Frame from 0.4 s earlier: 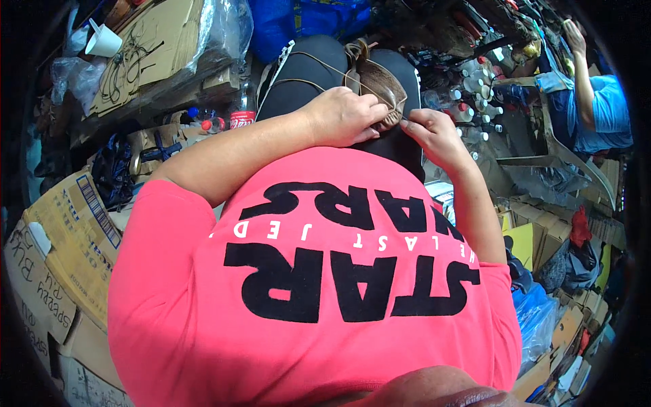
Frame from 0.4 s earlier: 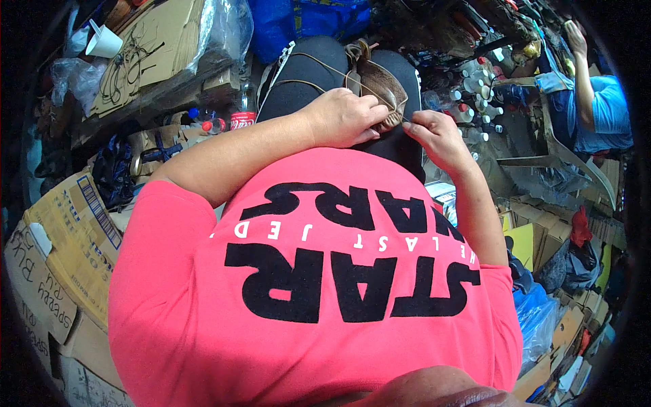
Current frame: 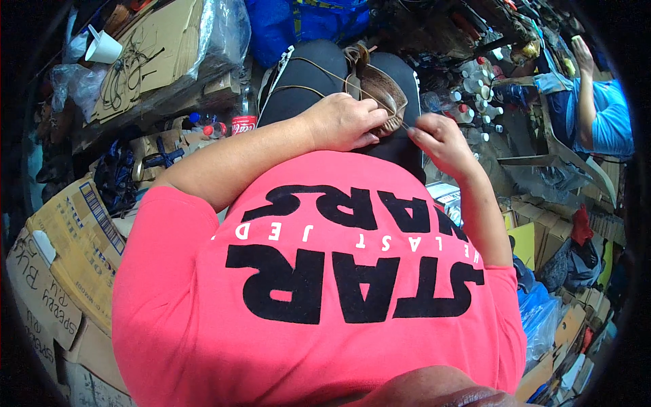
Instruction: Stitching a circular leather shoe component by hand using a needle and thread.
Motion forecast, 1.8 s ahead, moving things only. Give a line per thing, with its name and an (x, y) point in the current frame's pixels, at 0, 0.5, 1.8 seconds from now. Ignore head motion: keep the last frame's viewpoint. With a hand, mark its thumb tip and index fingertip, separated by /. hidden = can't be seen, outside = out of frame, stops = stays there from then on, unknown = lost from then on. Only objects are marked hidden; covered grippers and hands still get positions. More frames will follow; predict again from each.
brown leather shoe component: (381, 99) (373, 107) (370, 108)
metal stitching needle: (405, 125) (404, 113) (396, 108)
left hand: (374, 140)/(379, 119) (379, 103)/(392, 96) (383, 105)/(394, 99)
right hand: (415, 132)/(424, 137) (418, 127)/(411, 116) (409, 116)/(400, 109)

